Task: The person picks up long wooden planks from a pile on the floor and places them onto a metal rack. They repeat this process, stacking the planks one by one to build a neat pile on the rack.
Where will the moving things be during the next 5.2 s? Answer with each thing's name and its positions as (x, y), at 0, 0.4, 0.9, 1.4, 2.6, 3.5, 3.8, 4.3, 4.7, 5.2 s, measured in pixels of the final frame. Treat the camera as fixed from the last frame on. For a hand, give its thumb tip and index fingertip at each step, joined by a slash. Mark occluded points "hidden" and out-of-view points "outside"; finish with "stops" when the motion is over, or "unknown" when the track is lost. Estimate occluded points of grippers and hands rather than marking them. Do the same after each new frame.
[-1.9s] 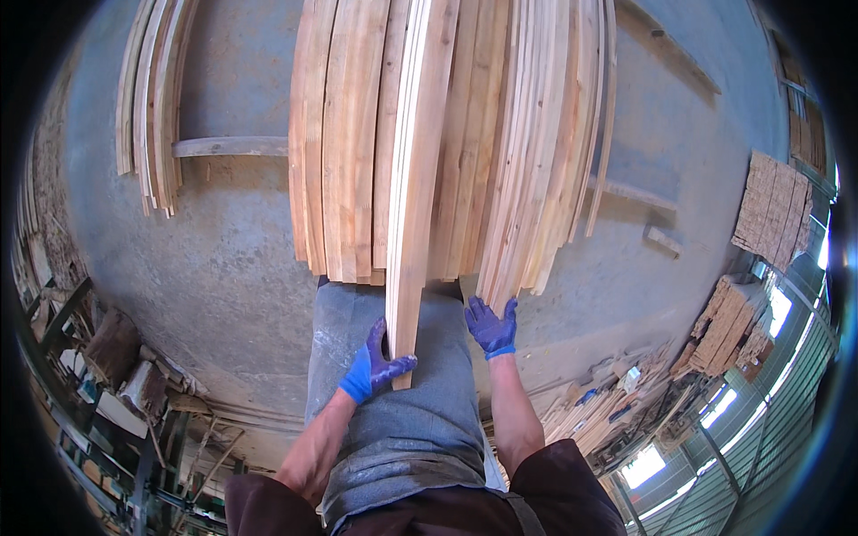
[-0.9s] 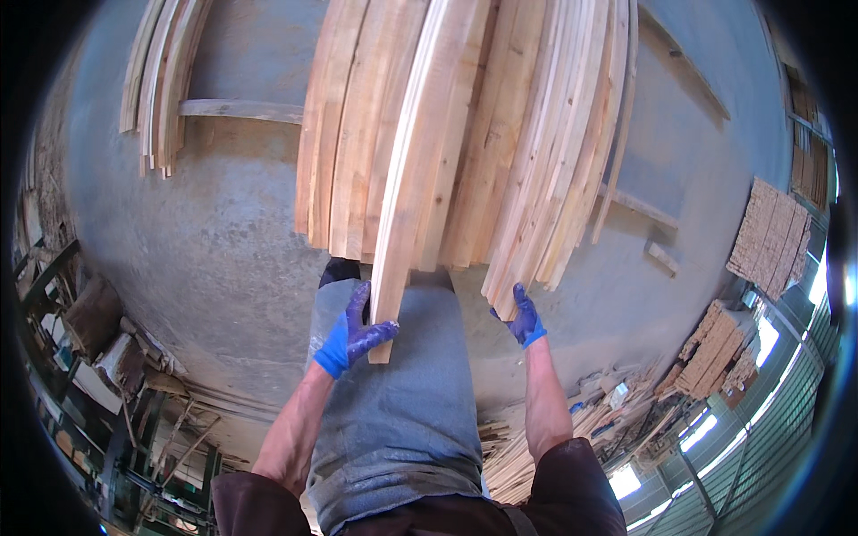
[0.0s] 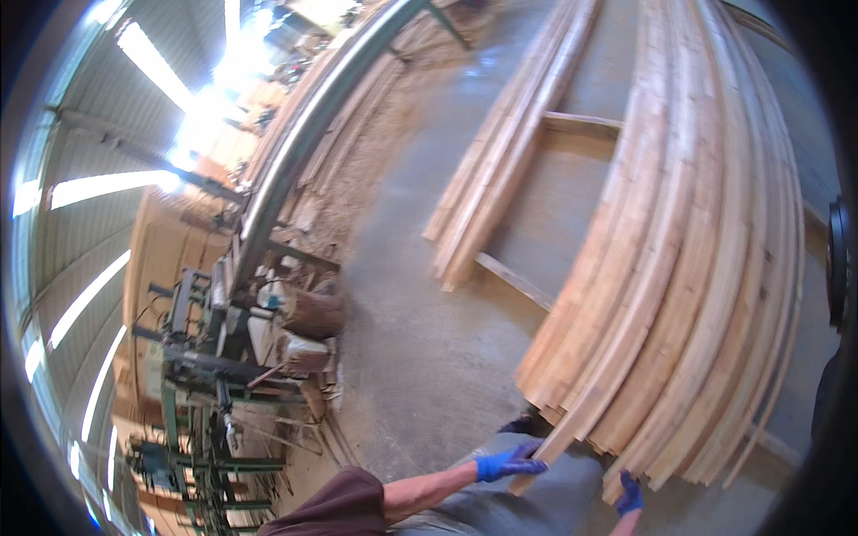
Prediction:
narrow bundle of long wooden planks: (673, 228) (642, 185) (619, 129) (566, 110) (401, 87) (336, 114) (325, 123) (309, 146) (305, 155) (292, 154)
thick bundle of long wooden planks: (735, 241) (726, 215) (627, 124) (548, 85) (366, 86) (316, 117) (295, 133) (278, 152) (279, 158) (284, 153)
left hand: (545, 467)/(551, 446) (519, 443)/(526, 438) (526, 403)/(532, 409) (508, 343)/(524, 358) (380, 236)/(400, 253) (323, 246)/(337, 257) (315, 256)/(328, 268) (301, 261)/(312, 274) (294, 261)/(306, 273) (282, 250)/(291, 259)
right hand: (624, 472)/(625, 465) (602, 492)/(601, 487) (517, 448)/(522, 439) (482, 372)/(497, 368) (337, 248)/(353, 252) (296, 256)/(310, 259) (279, 257)/(292, 261) (268, 261)/(281, 262) (268, 261)/(279, 262) (274, 252)/(282, 254)

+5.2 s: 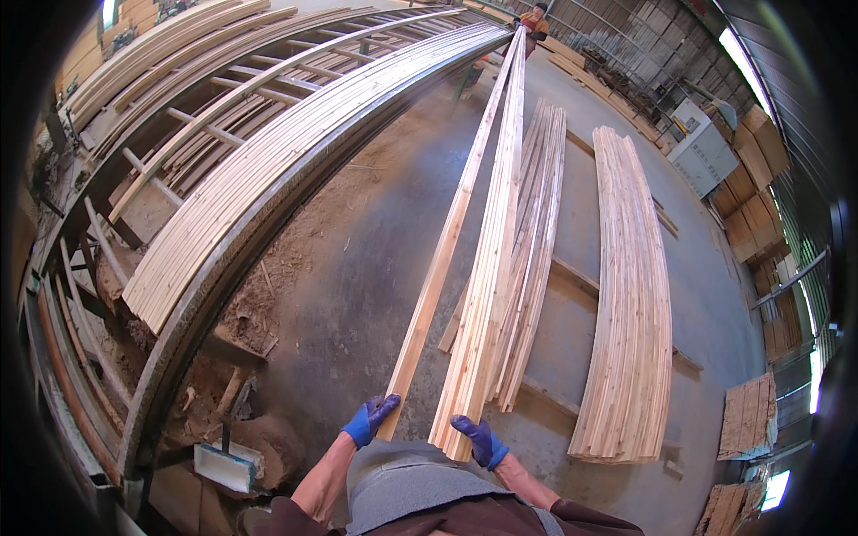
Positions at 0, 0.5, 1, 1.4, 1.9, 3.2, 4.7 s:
narrow bundle of long wooden planks: (459, 208) (461, 208) (464, 235) (452, 251) (451, 189) (276, 57) (244, 92)
thick bundle of long wooden planks: (500, 221) (483, 221) (479, 247) (466, 260) (468, 197) (300, 74) (282, 76)
left hand: (396, 399)/(396, 409) (382, 399)/(388, 406) (385, 408)/(394, 412) (375, 413)/(383, 418) (340, 415)/(344, 411) (108, 219)/(123, 236) (129, 267)/(118, 242)
right hand: (454, 420)/(450, 418) (408, 407)/(402, 407) (406, 415)/(406, 414) (399, 422)/(396, 422) (385, 393)/(373, 390) (204, 156)/(210, 158) (228, 163)/(235, 172)

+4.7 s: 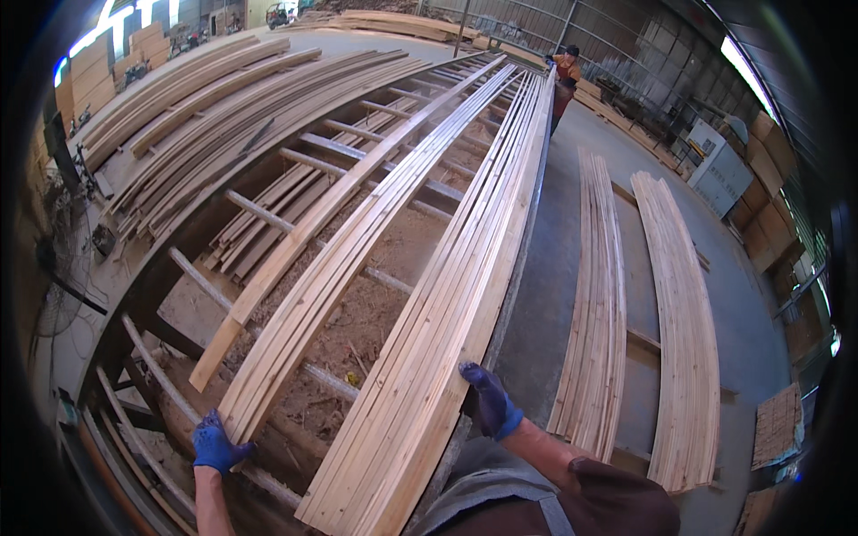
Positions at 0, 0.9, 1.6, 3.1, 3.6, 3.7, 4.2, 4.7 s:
narrow bundle of long wooden planks: (382, 208) (328, 261) stops
thick bundle of long wooden planks: (507, 234) (516, 250) (433, 252) (412, 228) (382, 285) (376, 284) (377, 292) (373, 321)
left hand: (252, 451)/(215, 413) (427, 510)/(412, 468) (324, 420)/(312, 414) (294, 397)/(284, 411) (307, 405)/(299, 411) (303, 403)/(291, 402) (330, 419)/(294, 401) (276, 465)/(250, 465)
right hand: (465, 370)/(449, 364) (473, 368)/(448, 368) (376, 345)/(367, 342) (331, 344)/(329, 363) (352, 355)/(369, 379) (351, 357)/(368, 380) (357, 370)/(362, 380) (334, 346)/(350, 341)

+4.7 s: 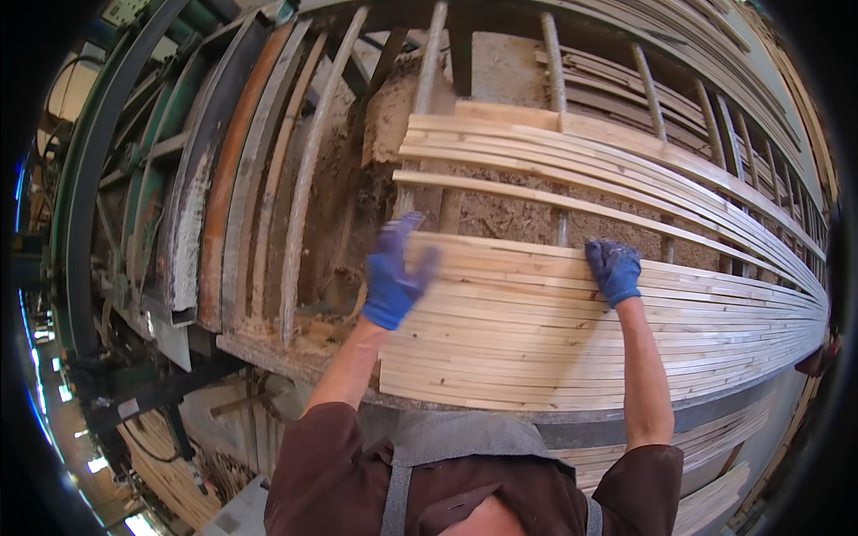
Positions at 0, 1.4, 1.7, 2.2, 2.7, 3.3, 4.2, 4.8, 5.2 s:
narrow bundle of long wooden planks: (630, 178) (630, 178) (630, 178) (630, 178) (630, 178) (630, 178) (684, 216) (695, 243) (695, 246)
thick bundle of long wooden planks: (630, 277) (620, 246) (626, 246) (623, 259) (615, 265) (631, 268) (706, 287) stops
left hand: (437, 247)/(417, 217) (417, 255)/(399, 233) (408, 257)/(397, 238) (400, 273)/(382, 261) (396, 280)/(384, 263) (388, 211)/(370, 195) (399, 144)/(389, 133) (442, 185)/(423, 142) (505, 232)/(522, 170)
right hand: (590, 245)/(597, 257) (609, 226)/(606, 213) (598, 217)/(606, 219) (582, 230)/(596, 235) (586, 231)/(599, 244) (586, 234)/(593, 237) (587, 214)/(594, 154) (590, 244)/(599, 189) (594, 237)/(599, 194)

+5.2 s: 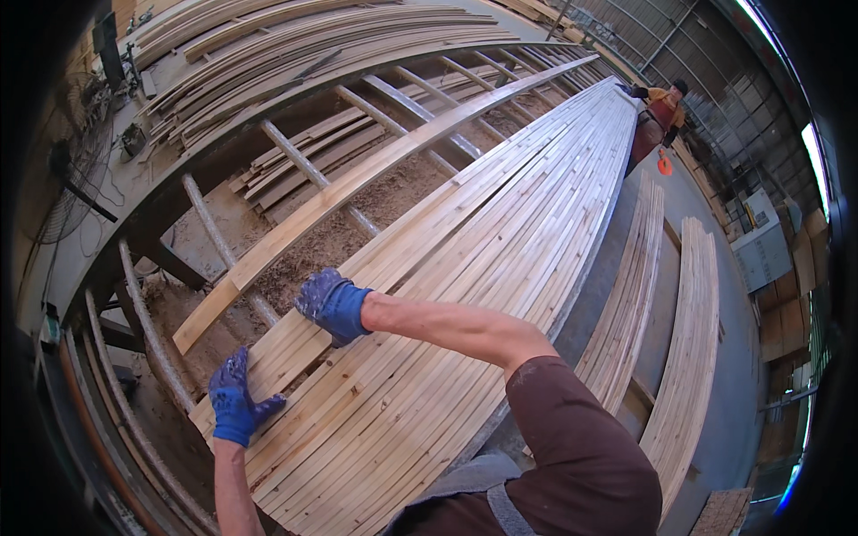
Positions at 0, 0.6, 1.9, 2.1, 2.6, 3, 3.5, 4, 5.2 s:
narrow bundle of long wooden planks: (442, 214) (445, 206) (438, 180) stops
single long thin wooden plank: hidden hidden (568, 261) (565, 280) (600, 327) (595, 376) (574, 406) (533, 441) (538, 338)
left hand: (278, 401)/(242, 352) (274, 406)/(241, 365) outside outside outside outside outside outside outside
right hand: (335, 333)/(305, 302) (286, 313)/(292, 302) (522, 315)/(504, 321) (518, 355)/(505, 362) (547, 421)/(535, 421) (560, 434)/(555, 434) (531, 423)/(528, 432) (484, 495)/(483, 483) (528, 434)/(524, 421)

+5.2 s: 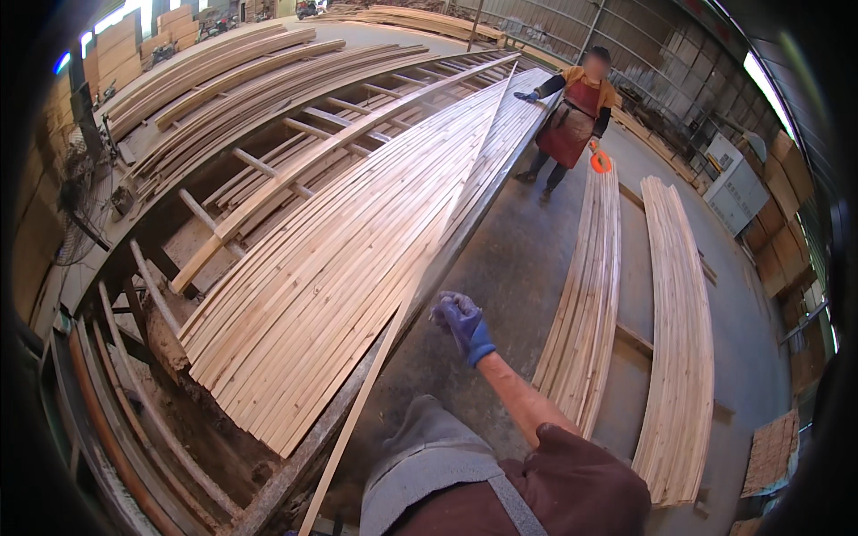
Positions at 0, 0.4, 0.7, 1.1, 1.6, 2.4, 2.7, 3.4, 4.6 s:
single long thin wooden plank: (440, 234) (448, 213) (447, 203) (450, 182) (447, 168) (553, 203) (590, 242) (659, 364) (662, 365)
left hand: outside outside outside (281, 520)/(265, 517) (277, 467)/(254, 471) (341, 526)/(325, 509) (370, 535)/(354, 521) outside outside
right hand: (441, 302)/(439, 296) (423, 266)/(413, 275) (401, 262)/(395, 272) (412, 222)/(405, 233) (417, 192)/(413, 204) (526, 228)/(514, 223) (573, 294)/(558, 283) (621, 393)/(615, 393) (626, 376)/(620, 380)

